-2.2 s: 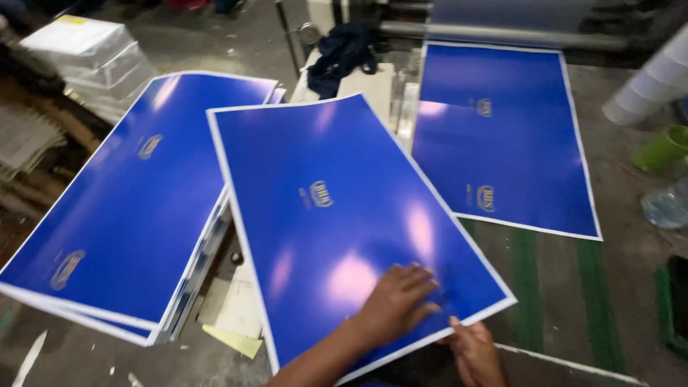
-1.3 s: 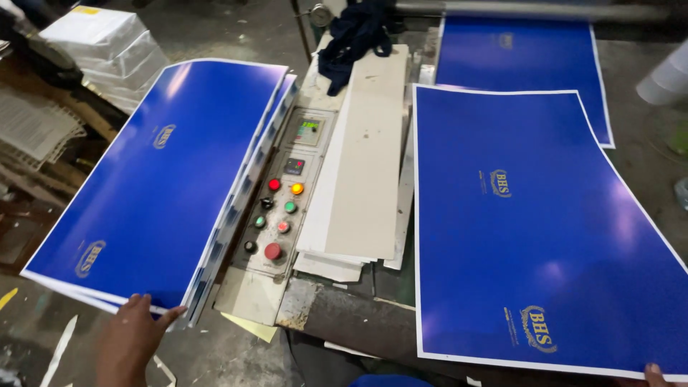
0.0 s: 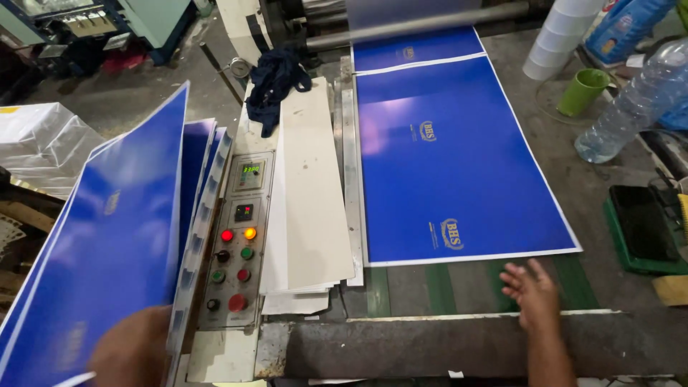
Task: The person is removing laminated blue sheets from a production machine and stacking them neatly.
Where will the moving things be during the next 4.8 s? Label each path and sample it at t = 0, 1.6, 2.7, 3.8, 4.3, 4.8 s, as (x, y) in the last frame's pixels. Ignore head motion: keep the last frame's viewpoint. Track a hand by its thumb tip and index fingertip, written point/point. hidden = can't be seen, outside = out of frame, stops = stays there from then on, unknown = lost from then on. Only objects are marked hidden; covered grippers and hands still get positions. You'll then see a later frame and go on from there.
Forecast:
blue printed sheet: (113, 236) hidden (449, 162) (383, 76) stops
blue printed sheet: (193, 167) (106, 247) (156, 247) (365, 227) (413, 221) (473, 213)
blue printed sheet: hidden hidden (33, 312) (106, 258) (103, 251) (115, 246)
left hand: (200, 340)/(201, 337) (148, 382)/outside (273, 294)/(270, 290) (242, 309)/(224, 309) (177, 340)/(181, 345) (126, 314)/(118, 336)

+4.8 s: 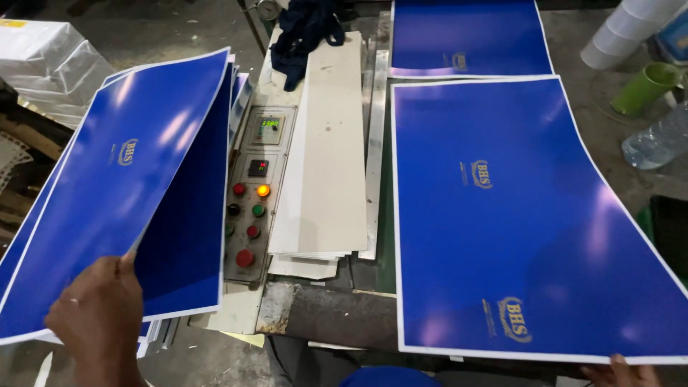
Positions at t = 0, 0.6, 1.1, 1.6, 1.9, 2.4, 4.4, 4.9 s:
blue printed sheet: (505, 210) (489, 155) (504, 114) (504, 114) (504, 114) (504, 114) hidden hidden
blue printed sheet: (124, 188) (136, 196) (249, 230) (376, 219) (444, 204) (511, 219) (457, 57) (457, 57)
blue printed sheet: (193, 236) (193, 236) (193, 236) (193, 236) (162, 235) (172, 202) hidden hidden
blue printed sheet: hidden hidden (7, 271) (7, 271) (7, 271) (7, 271) (7, 271) (21, 248)
left hand: (132, 258)/(123, 279) (204, 252)/(199, 255) (397, 265)/(395, 261) (379, 282)/(373, 263) (317, 310)/(302, 264) (232, 268)/(234, 257) (170, 297)/(137, 296) (92, 320)/(94, 330)
right hand: (619, 360)/(623, 342) (543, 267)/(542, 264) (410, 309)/(411, 282) (483, 302)/(484, 300) (556, 301)/(566, 284) (617, 349)/(629, 332) unknown

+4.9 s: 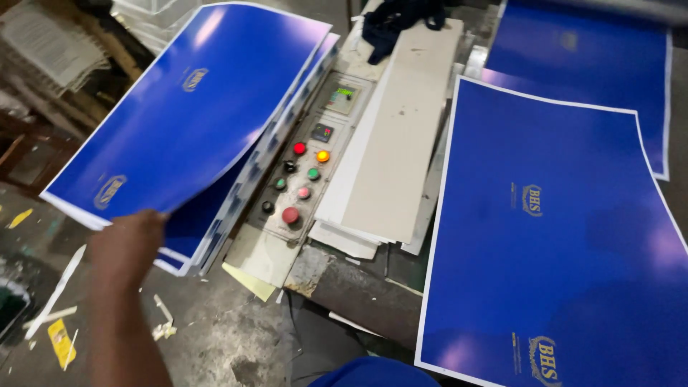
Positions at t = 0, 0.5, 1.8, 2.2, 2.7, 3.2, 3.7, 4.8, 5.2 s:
blue printed sheet: hidden (570, 250) (636, 58) (636, 58) (636, 58) (636, 58) (636, 58) hidden hidden
blue printed sheet: (188, 118) (219, 109) (302, 173) (367, 210) (485, 217) (553, 254) (564, 243) (604, 40) (604, 40)
blue printed sheet: (204, 220) (204, 220) (204, 220) (204, 220) (227, 122) (244, 135) (298, 145) (319, 154) (410, 194)
left hand: (157, 220)/(154, 229) (151, 195)/(140, 206) (419, 242)/(415, 244) (425, 271)/(421, 251) (280, 248)/(273, 212) (286, 210)/(287, 209) (352, 226)/(348, 222) (382, 244)/(382, 230) (497, 298)/(497, 285)

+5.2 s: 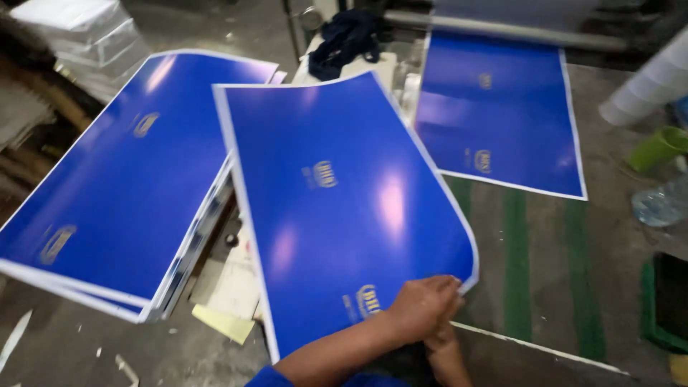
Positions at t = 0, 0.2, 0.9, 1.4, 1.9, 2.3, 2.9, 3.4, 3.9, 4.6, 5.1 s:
blue printed sheet: (333, 204) (340, 219) (462, 224) (502, 225) (517, 171) (499, 69) stops
blue printed sheet: (134, 172) (134, 172) (134, 172) (150, 170) (157, 171) (143, 161) (280, 215) (357, 236) (485, 225) (505, 176) (482, 79)
blue printed sheet: hidden hidden hidden hidden (126, 184) (126, 184) (126, 184) (126, 184) (126, 184) (160, 172) (148, 158)
left hand: (451, 296)/(448, 284) (432, 302)/(429, 278) (163, 287)/(149, 286) (164, 295)/(141, 296) (138, 284)/(128, 292) (95, 270)/(82, 279) (403, 262)/(395, 266) (302, 253)/(301, 241) (171, 299)/(135, 293) (124, 287)/(112, 293) (101, 269)/(91, 278)
right hand: (416, 328)/(420, 306) (449, 324)/(446, 313) unknown

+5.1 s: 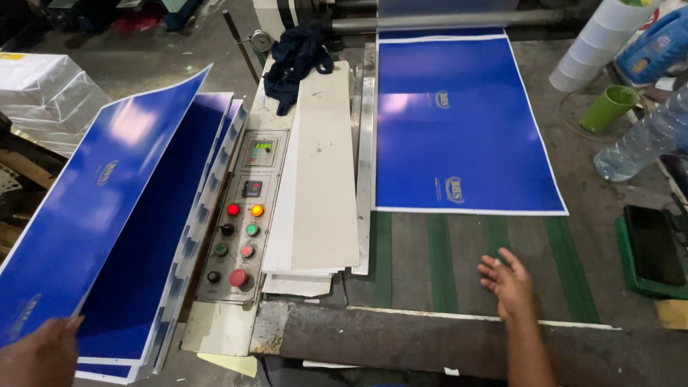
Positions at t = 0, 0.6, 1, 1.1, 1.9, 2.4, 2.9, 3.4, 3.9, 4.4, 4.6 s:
blue printed sheet: (102, 204) (203, 286) (314, 246) (347, 232) (467, 205) (455, 157) (429, 102) stops
blue printed sheet: (151, 247) (151, 247) (151, 247) (151, 247) (113, 212) (105, 209) (96, 212) (235, 262) (351, 239) (447, 225) (466, 224)
left hand: (79, 324)/(70, 336) (398, 278)/(386, 284) (277, 279)/(278, 281) (219, 288)/(220, 292) (97, 347)/(88, 366) (78, 332)/(69, 349) (148, 306)/(146, 305) (401, 284)/(390, 286) (280, 289)/(269, 280) (183, 316)/(145, 311) (166, 321)/(136, 318)
right hand: (496, 261)/(501, 250) (384, 327)/(380, 314) (455, 309)/(452, 303) (479, 306)/(477, 295) (579, 332)/(588, 310) (528, 255)/(531, 249) (495, 241)/(503, 229) (379, 334)/(375, 322) (474, 313)/(472, 315) (564, 334)/(565, 319) (581, 344)/(581, 328)

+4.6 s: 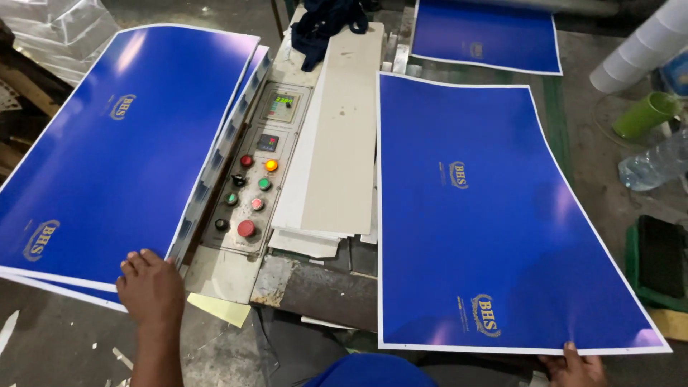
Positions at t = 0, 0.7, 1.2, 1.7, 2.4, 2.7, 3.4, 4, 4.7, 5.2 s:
blue printed sheet: (484, 210) (511, 188) (501, 73) (498, 39) (498, 39) (498, 39) (498, 39) hidden hidden hidden
blue printed sheet: (124, 145) (150, 134) (149, 123) (159, 84) (361, 220) (473, 211) (493, 147) (460, 96) stops
blue printed sheet: hidden hidden hidden (120, 168) (120, 168) (120, 168) (109, 158) (96, 169) (358, 210) hidden
blue printed sheet: hidden hidden hidden hidden hidden hidden hidden (220, 97) (220, 97) (100, 182)
left hand: (170, 258)/(141, 251) (166, 267)/(154, 264) (154, 266)/(150, 261) (171, 227)/(178, 220) (344, 264)/(337, 239) (185, 268)/(149, 265) (131, 278)/(125, 287) (214, 252)/(218, 249) (320, 265)/(319, 246) (230, 280)/(200, 259)
right hand: (569, 344)/(570, 329) (567, 329)/(568, 322) (538, 168)/(541, 163) (478, 199)/(483, 191) (457, 306)/(452, 298) (532, 323)/(535, 312) (524, 249)/(526, 240) (467, 250)/(470, 240) (468, 297)/(468, 292) unknown

